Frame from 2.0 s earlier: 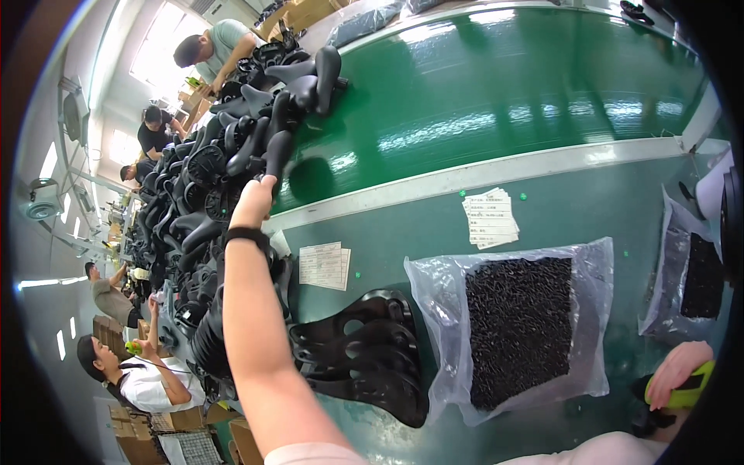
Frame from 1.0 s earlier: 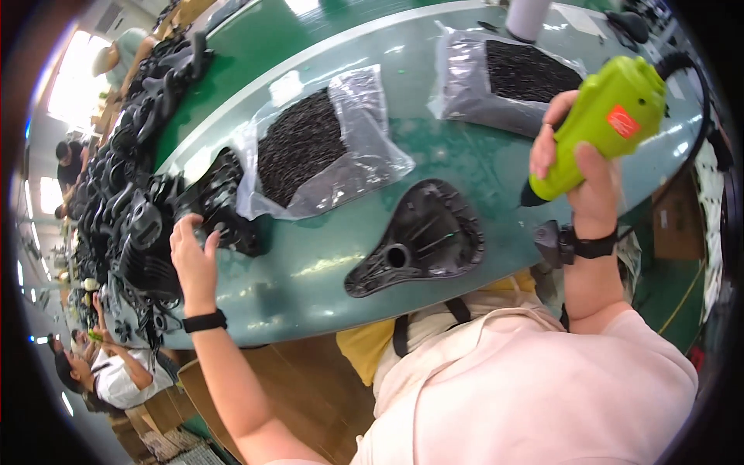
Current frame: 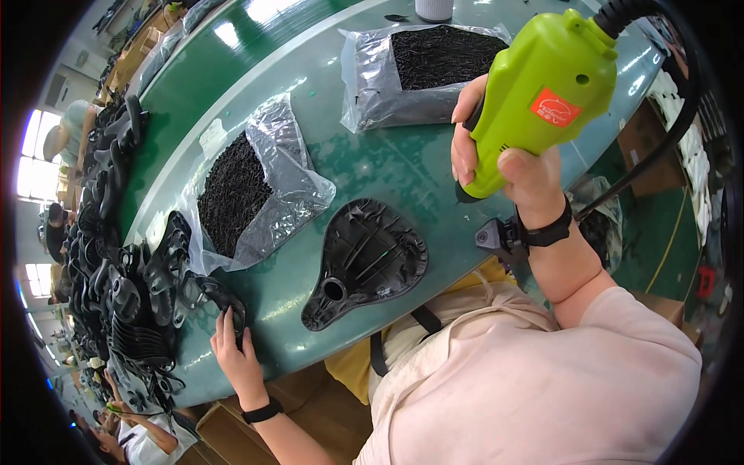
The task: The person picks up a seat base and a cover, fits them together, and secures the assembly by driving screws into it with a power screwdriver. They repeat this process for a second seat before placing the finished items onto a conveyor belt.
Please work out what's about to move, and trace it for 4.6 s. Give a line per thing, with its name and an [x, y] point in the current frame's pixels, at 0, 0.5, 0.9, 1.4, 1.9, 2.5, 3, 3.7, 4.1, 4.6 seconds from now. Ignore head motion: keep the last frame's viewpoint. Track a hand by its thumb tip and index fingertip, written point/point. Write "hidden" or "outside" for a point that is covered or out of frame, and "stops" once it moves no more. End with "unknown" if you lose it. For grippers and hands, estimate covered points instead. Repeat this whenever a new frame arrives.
green power screwdriver: [538, 102] [522, 101] [533, 105] [521, 101] [491, 79] [396, 191] [395, 192] [398, 189] [603, 110] [569, 210]
black plastic seat cover plate: [219, 300] [333, 265] [363, 259] [366, 257] [376, 254] stops
small black screw: hidden hidden hidden hidden hidden hidden hidden [235, 206] [269, 331] [364, 308]
left hand: [249, 333]/[225, 309] [292, 321]/[273, 269] [335, 306]/[287, 260] [362, 303]/[325, 255] [371, 304]/[342, 250] [373, 307]/[342, 255] [296, 275]/[298, 238] [236, 206]/[231, 207] [254, 320]/[264, 322] [336, 292]/[364, 307]
right hand: [511, 165]/[460, 103] [499, 166]/[453, 103] [509, 166]/[463, 105] [498, 167]/[453, 103] [481, 104]/[437, 88] [407, 234]/[396, 196] [407, 229]/[402, 195] [399, 228]/[402, 193] [631, 120]/[569, 51] unknown

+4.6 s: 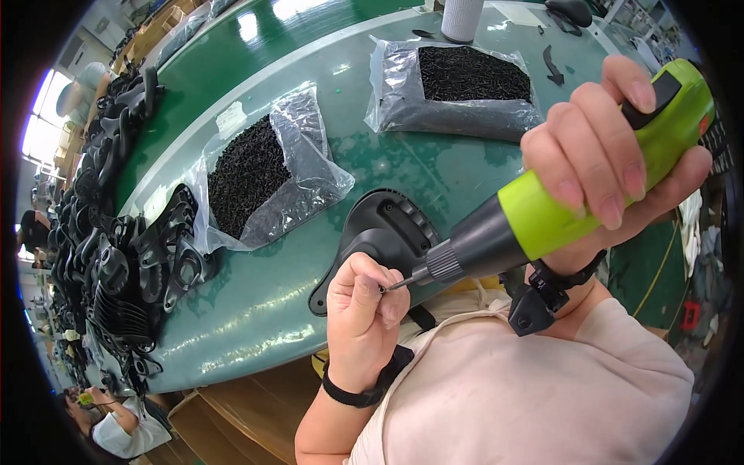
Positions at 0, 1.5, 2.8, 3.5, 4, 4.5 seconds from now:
green power screwdriver: [581, 186] [543, 295] [432, 386] [496, 325] [450, 256] [486, 167]
small black screw: [381, 289] [396, 253] hidden hidden hidden hidden
left hand: [357, 271]/[380, 290] [418, 271]/[390, 214] [416, 253]/[406, 211] [432, 266]/[404, 211] [439, 266]/[411, 209] [432, 267]/[406, 210]
right hand: [701, 186]/[641, 96] [549, 401]/[505, 330] [408, 389]/[406, 360] [495, 395]/[438, 332] [475, 315]/[434, 269] [601, 241]/[489, 113]

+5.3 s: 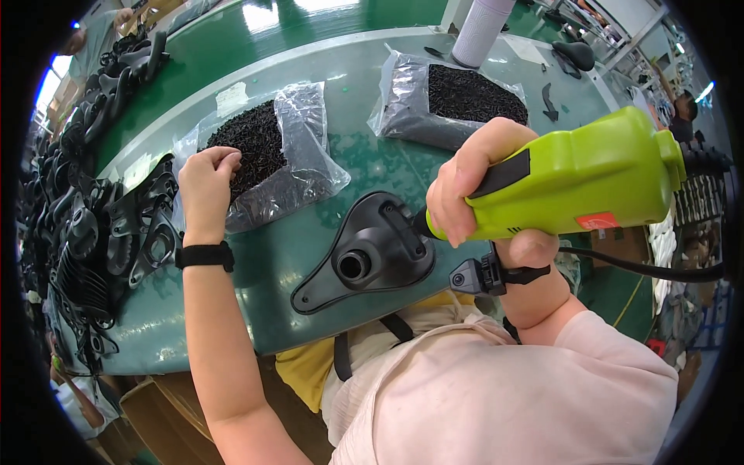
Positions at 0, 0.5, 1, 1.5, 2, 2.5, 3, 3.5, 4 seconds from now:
green power screwdriver: [558, 180] [582, 170] [570, 227] [560, 206] [518, 250] [469, 184] [459, 176] [481, 170] [508, 202]
small black screw: [237, 162] [380, 274] [381, 269] hidden hidden hidden hidden hidden hidden
left hand: [236, 156]/[236, 152] [368, 275]/[365, 272] [374, 282]/[373, 283] [390, 266]/[368, 211] [399, 269]/[373, 215] [402, 267]/[374, 216] [399, 265]/[376, 217] [378, 259]/[368, 211] [266, 162]/[256, 163]
right hand: [516, 278]/[458, 175] [687, 166]/[633, 99] [682, 267]/[656, 193] [572, 282]/[508, 195] [484, 349]/[439, 264] [483, 300]/[402, 201] [472, 286]/[398, 212] [502, 290]/[412, 179] [493, 292]/[432, 181]

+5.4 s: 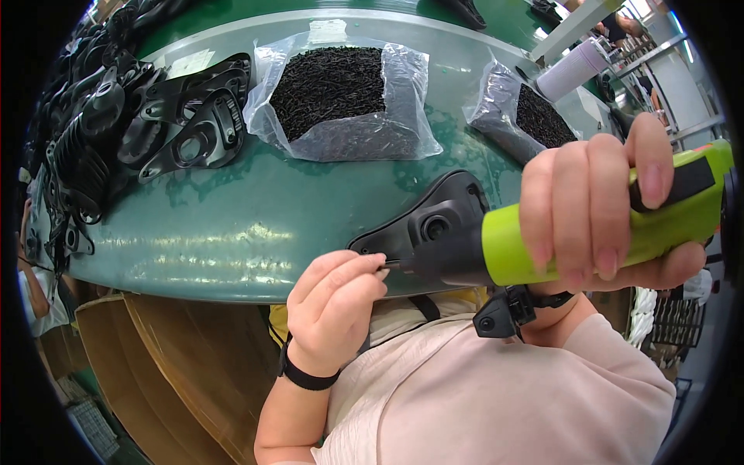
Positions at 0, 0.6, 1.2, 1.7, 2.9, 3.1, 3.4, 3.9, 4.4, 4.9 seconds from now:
green power screwdriver: [581, 227] [510, 135] [495, 200] [444, 200] [650, 168] [618, 148] [583, 141] [572, 149] [568, 144] [585, 149]
black bicycle seat base: [432, 227] [432, 227] [432, 227] [432, 227] [429, 221] [352, 236] [314, 249] [149, 343] [167, 323] hidden
black plastic seat cover plate: [435, 226] [435, 226] [435, 226] [435, 226] [434, 216] [325, 236] [282, 256] [154, 368] [171, 352] hidden
left hand: [377, 273]/[380, 278] [363, 245]/[372, 230] [366, 243]/[375, 223] [369, 244]/[378, 227] [398, 266]/[392, 194] [349, 270]/[320, 208] [288, 270]/[277, 232] [163, 316]/[128, 322] [187, 321]/[160, 315] [56, 262]/[63, 217]
right hand: [691, 278]/[658, 197] [549, 251]/[395, 140] [490, 353]/[389, 240] [404, 367]/[367, 278] [680, 197]/[654, 130] [632, 158]/[599, 120] [588, 150]/[555, 115] [582, 153]/[554, 123] [581, 147]/[556, 121] [588, 164]/[554, 127]

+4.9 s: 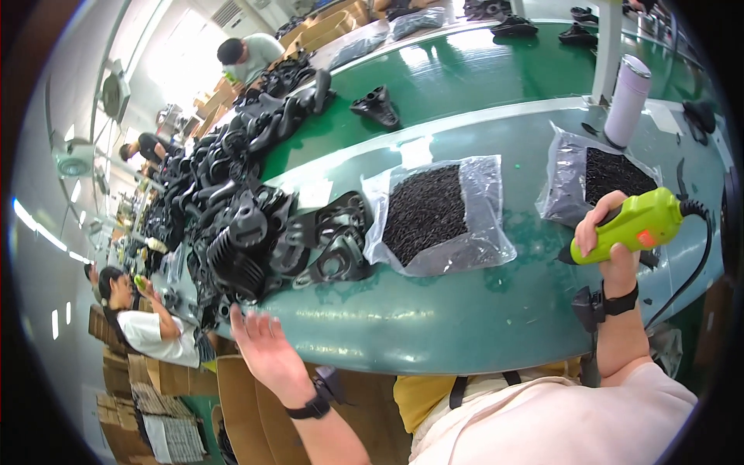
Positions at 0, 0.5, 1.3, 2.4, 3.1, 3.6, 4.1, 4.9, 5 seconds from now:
green power screwdriver: [624, 228] [626, 271] [632, 239] [654, 244] [654, 243] [578, 274] [556, 292] stops
black bicycle seat base: [375, 108] [375, 108] [481, 211] [526, 313] stops
black plastic seat cover plate: [335, 262] [335, 262] [335, 262] [336, 262] [494, 307] [516, 312] [519, 308] [526, 309] [526, 310]
left hand: [231, 332]/[234, 307] [353, 102]/[330, 105] [443, 257]/[458, 239] [324, 302]/[327, 281] [456, 337]/[429, 298] [483, 344]/[485, 299] [483, 346]/[494, 298] [498, 346]/[498, 288] [497, 346]/[498, 288]
right hand: [618, 251]/[599, 210] [582, 303]/[583, 262] [628, 283]/[605, 231] [637, 260]/[620, 228] [639, 260]/[620, 225] [567, 286]/[564, 285] [541, 309]/[538, 294] [539, 317]/[538, 295] [538, 317]/[538, 295]

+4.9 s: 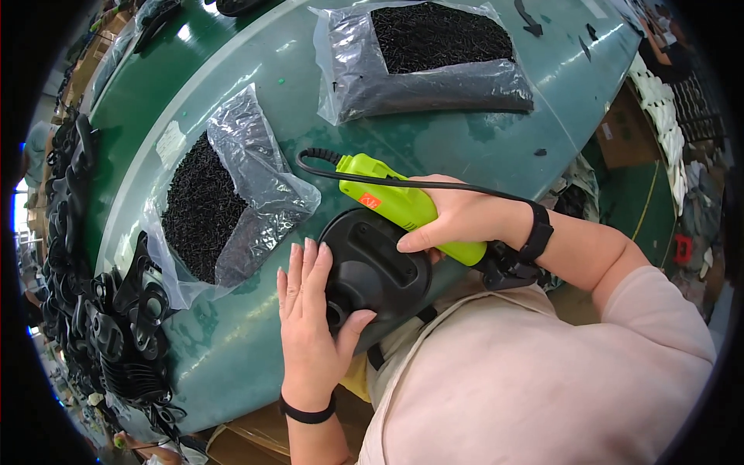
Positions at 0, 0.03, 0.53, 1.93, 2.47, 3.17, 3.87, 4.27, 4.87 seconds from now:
green power screwdriver: [407, 206] [408, 206] [411, 215] [407, 190] [654, 140] [626, 328] [645, 183] [630, 213] [579, 336]
black plastic seat cover plate: [371, 273] [372, 273] [376, 271] [382, 291] stops
small black screw: hidden hidden hidden [198, 210] [263, 321] [372, 306] [452, 225] [453, 251] [396, 305]
left hand: [376, 310]/[326, 251] [375, 309]/[327, 249] [371, 319]/[338, 253] [210, 211]/[201, 214] [246, 314]/[253, 312] [344, 300]/[369, 308] [427, 278]/[392, 237] [415, 281]/[355, 211] [423, 278]/[362, 225]
right hand: [403, 250]/[388, 216] [403, 251]/[389, 217] [410, 261]/[389, 212] [401, 233]/[386, 182] unknown

